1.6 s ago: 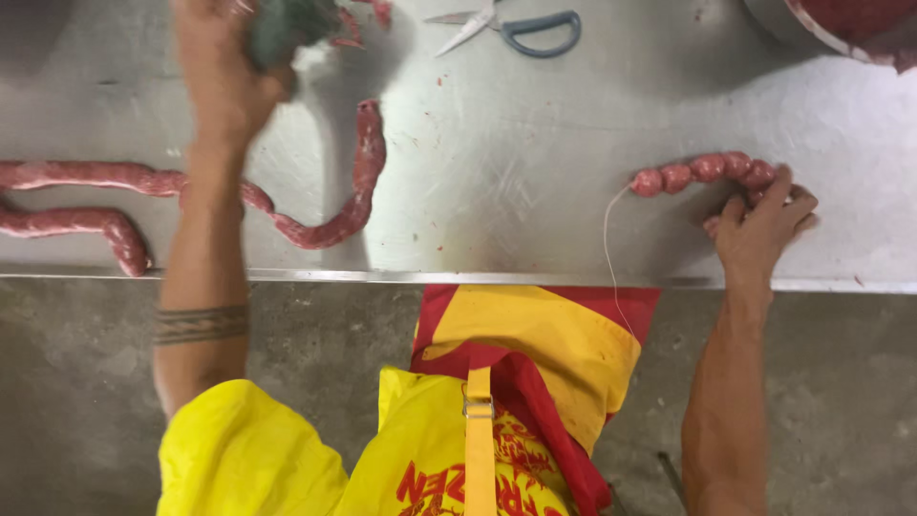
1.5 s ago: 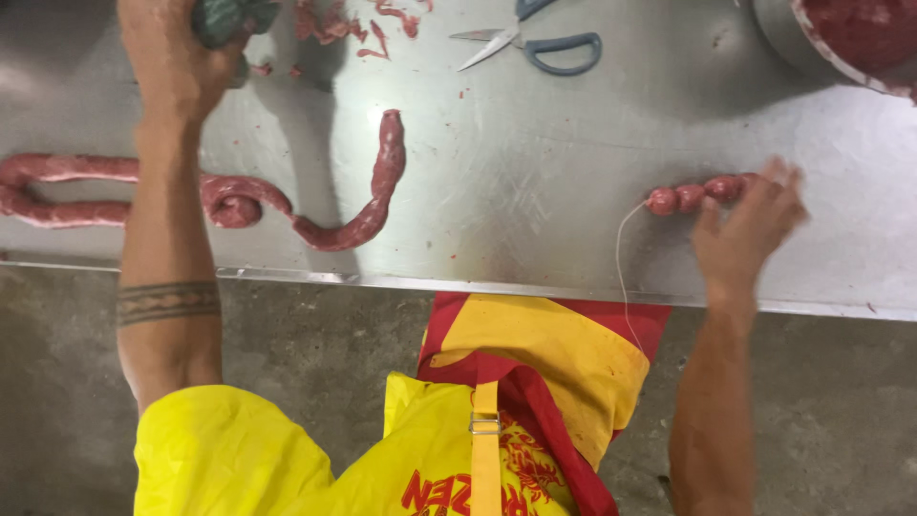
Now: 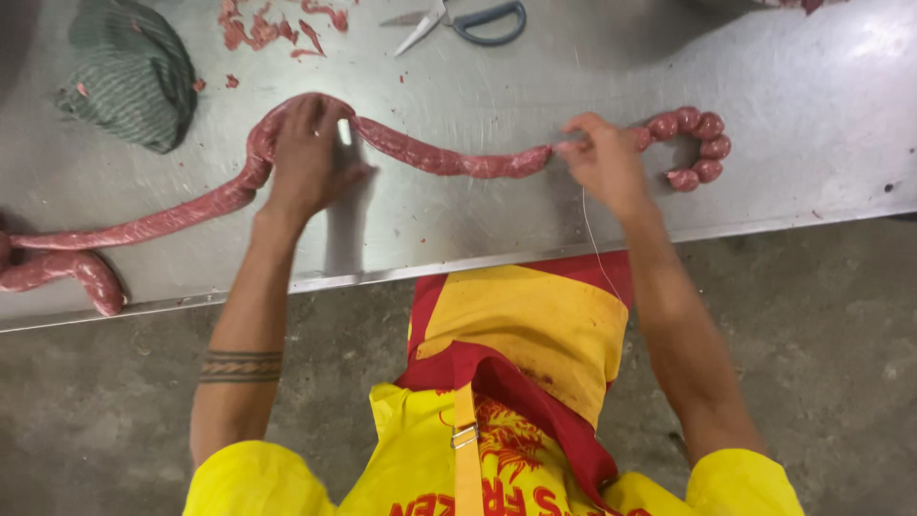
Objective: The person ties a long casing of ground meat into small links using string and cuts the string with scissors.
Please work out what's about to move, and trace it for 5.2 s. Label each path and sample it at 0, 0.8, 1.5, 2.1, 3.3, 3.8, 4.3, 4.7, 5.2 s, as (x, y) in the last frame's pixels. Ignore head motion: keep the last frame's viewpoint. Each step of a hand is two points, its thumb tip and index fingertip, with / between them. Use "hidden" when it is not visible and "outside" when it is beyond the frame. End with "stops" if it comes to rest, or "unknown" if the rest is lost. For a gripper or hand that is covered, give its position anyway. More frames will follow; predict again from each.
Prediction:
long meat-filled casing: (261, 155) (317, 163) (333, 151) (353, 156) (379, 127) (466, 110) (466, 110) (466, 110) (391, 122)
thin white string: (595, 247) (595, 247) (595, 247) (595, 247) (595, 247) (595, 247) (579, 215) (601, 218) (609, 203)
left hand: (359, 158)/(350, 124) (443, 137)/(422, 84) (489, 152)/(491, 94) (506, 194)/(529, 136) (509, 183)/(516, 188) (493, 228)/(501, 239) (684, 62)/(683, 35) (572, 141)/(562, 139) (498, 126)/(501, 120)
right hand: (562, 148)/(568, 130) (546, 186)/(539, 200) (534, 191)/(535, 188) (522, 213)/(524, 213) (489, 149)/(509, 123) (561, 147)/(581, 115) (571, 262)/(574, 257) (604, 285)/(593, 272) (652, 253)/(641, 248)

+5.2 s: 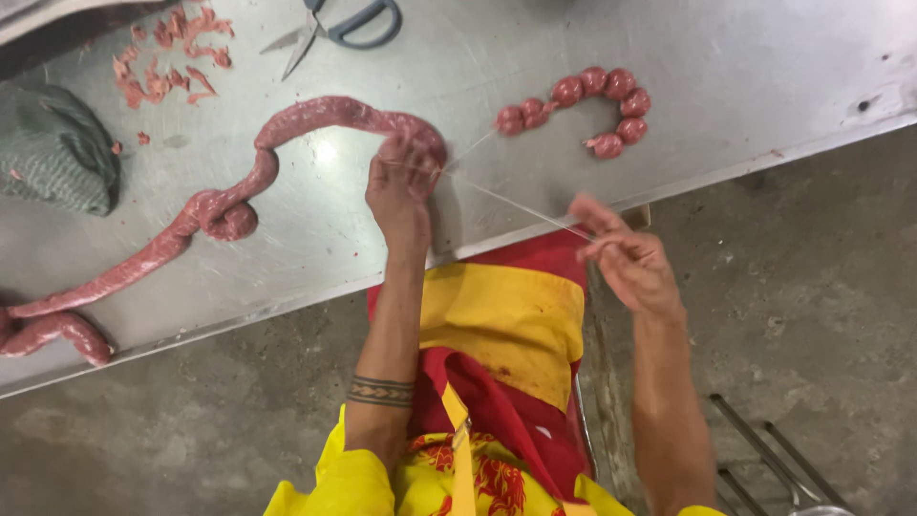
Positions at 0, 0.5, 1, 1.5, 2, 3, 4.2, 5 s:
long meat-filled casing: (222, 212) (220, 223) (230, 214) (220, 221) (207, 240) (224, 208) (145, 268) (215, 228)
chain of small sausage links: (593, 82) (593, 82) (593, 82) (593, 82) (593, 82) (593, 82) (485, 196) (505, 187)
thin white string: (523, 209) (514, 198) (548, 155) (620, 212) (537, 219) (508, 208) (502, 285) (437, 272)
left hand: (396, 147)/(402, 137) (424, 150)/(427, 181) (426, 159)/(430, 172) (445, 169)/(440, 176) (455, 219)/(465, 202) (416, 185)/(425, 192) (400, 272)/(406, 249) (378, 216)/(396, 227)
right hand: (589, 250)/(576, 246) (573, 224)/(568, 189) (662, 176)/(641, 166) (785, 268)/(776, 262) (582, 296)/(569, 290) (570, 233)/(562, 226) (401, 246)/(389, 235) (496, 292)/(483, 286)

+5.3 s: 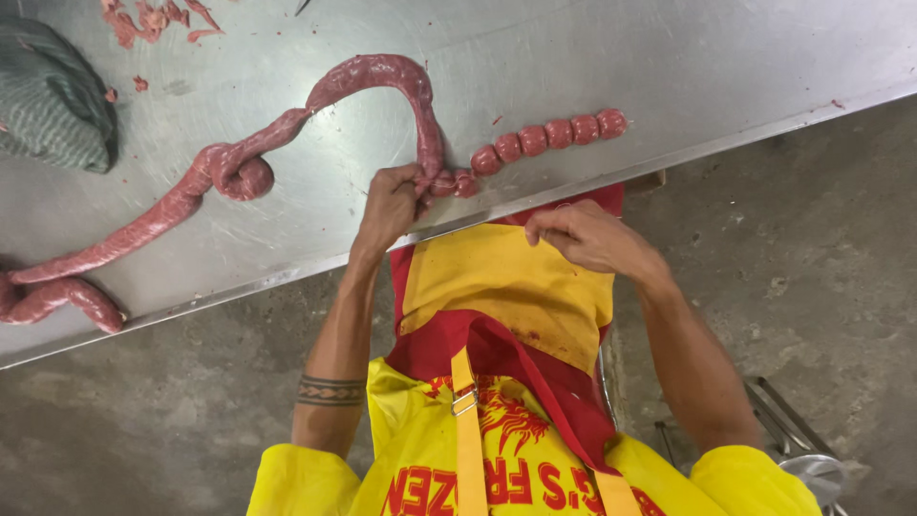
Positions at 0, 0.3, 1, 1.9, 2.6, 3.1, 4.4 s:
thin white string: (480, 219) (478, 206) (456, 185) (567, 216) (477, 210) (541, 199) (476, 242)
left hand: (410, 189)/(428, 197) (392, 204)/(400, 201) (430, 179)/(420, 176) (456, 204)/(458, 217) (450, 192)/(445, 213) (445, 201)/(442, 210) (435, 199)/(430, 196)
right hand: (577, 232)/(548, 221) (540, 231)/(524, 223) (438, 188)/(444, 170) (462, 195)/(479, 194) (500, 223)/(506, 212) (633, 224)/(597, 202) (496, 285)/(491, 245)

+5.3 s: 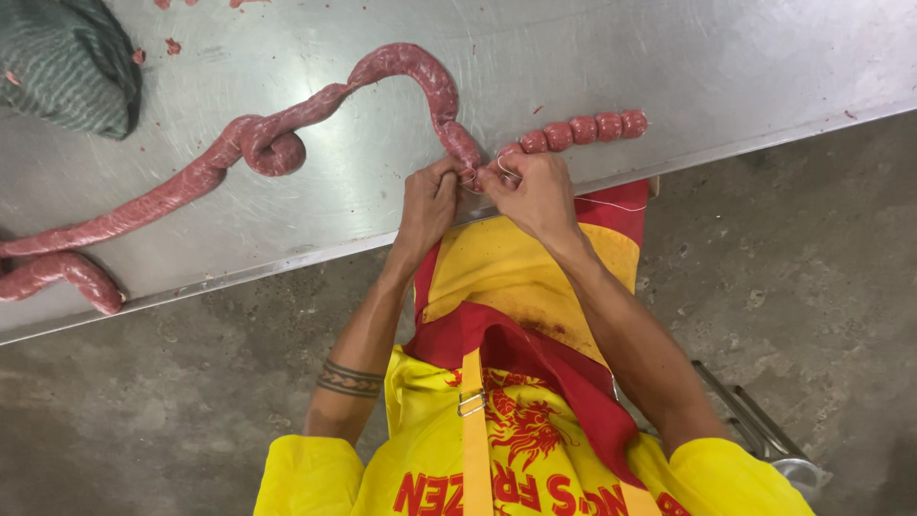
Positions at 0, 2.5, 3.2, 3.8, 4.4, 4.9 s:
long meat-filled casing: (266, 143) (271, 145) (273, 137) (257, 137) (247, 132) (182, 91)
chain of small sausage links: (559, 135) (520, 141) (520, 141) (520, 141) (520, 141) (535, 131)
thin white string: (504, 169) (484, 213) stops
blue-handled scissors: hidden hidden (521, 225) (527, 207) hidden hidden
left hand: (449, 170)/(466, 173) (446, 222)/(443, 216) (437, 219)/(443, 220) (337, 161)/(352, 158) (332, 123)/(296, 120) (223, 100)/(191, 98)

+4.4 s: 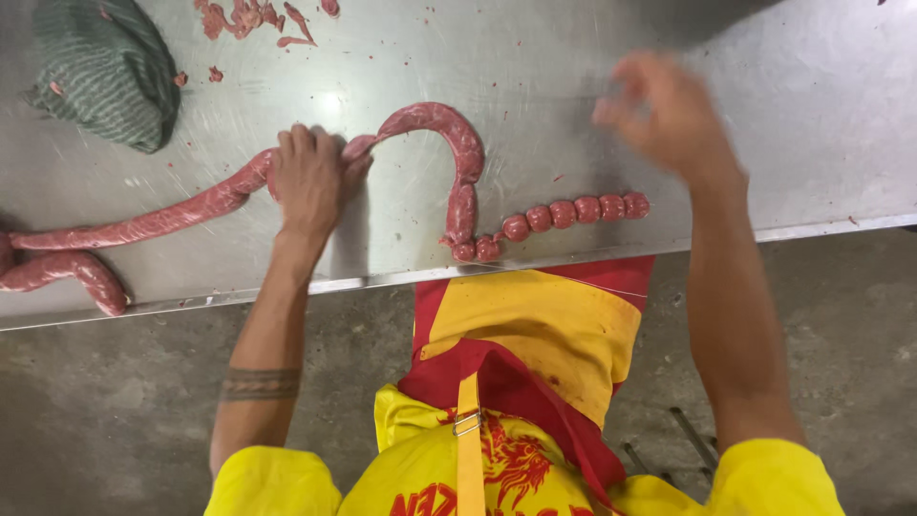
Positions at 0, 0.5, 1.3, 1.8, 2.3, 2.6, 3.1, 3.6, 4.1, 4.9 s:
long meat-filled casing: (294, 165) (263, 143) (347, 228) (352, 230) (385, 242) (372, 230) (382, 233) (371, 238) (363, 229) (374, 240)
chain of small sausage links: (562, 214) (570, 200) (699, 81) (699, 81) (699, 81) (699, 81) (707, 90) (687, 92) stops
thin white string: (580, 281) (580, 281) (580, 281) (580, 281) (668, 175) (718, 239) (728, 202) (583, 221) (612, 300) (549, 235)
left hand: (373, 163)/(339, 157) (294, 150)/(266, 146) (414, 203)/(406, 197) (423, 206)/(412, 218) (539, 154)/(560, 116) (579, 121)/(599, 116) (564, 138)/(600, 71) (555, 120)/(551, 98) (542, 143)/(574, 137) (526, 125)/(522, 106)
right hand: (612, 115)/(633, 78) (624, 201)/(629, 178) (434, 208)/(422, 163) (472, 129)/(467, 75) (666, 218)/(674, 217) (795, 320)/(836, 313) (879, 300)/(907, 277) (597, 299)/(617, 264) (663, 463)/(655, 456) (565, 319)/(571, 291)

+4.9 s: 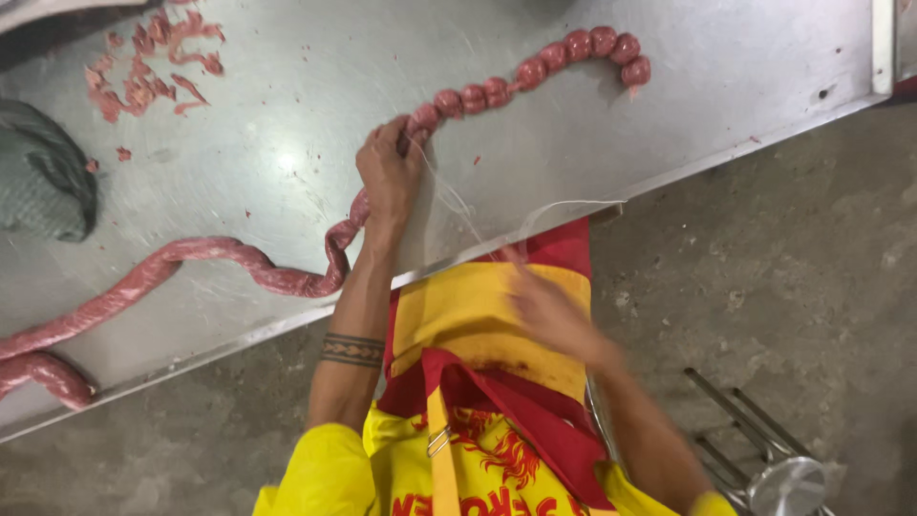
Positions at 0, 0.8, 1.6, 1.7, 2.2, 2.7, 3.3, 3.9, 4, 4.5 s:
long meat-filled casing: (297, 282) (291, 287) (278, 279) (279, 285) (292, 287) (275, 280) (263, 276) (262, 290) (276, 284) (268, 290)
chain of small sausage links: (553, 57) (541, 70) (508, 89) (508, 96) (503, 99) (498, 97) (494, 108) (469, 103) (480, 103) (458, 127)
thin white string: (473, 229) (569, 128) (507, 217) (587, 196) (489, 243) (557, 263) (550, 150) (624, 258) (587, 196) (566, 241)
left hand: (421, 128)/(410, 110) (406, 174)/(366, 123) (395, 196)/(403, 167) (380, 201)/(372, 154) (380, 185)/(361, 164) (383, 191)/(391, 182) (355, 168)/(365, 186) (346, 193)/(344, 197) (364, 209)/(357, 212) (341, 195)/(338, 200)
right hand: (519, 304)/(517, 276) (621, 88)/(631, 72) (749, 337)/(765, 327) (786, 262)/(813, 241) (471, 314)/(455, 266) (761, 347)/(753, 360) (731, 205)/(748, 172) (737, 147)/(762, 120) (630, 112)/(654, 88) (737, 326)/(722, 304)

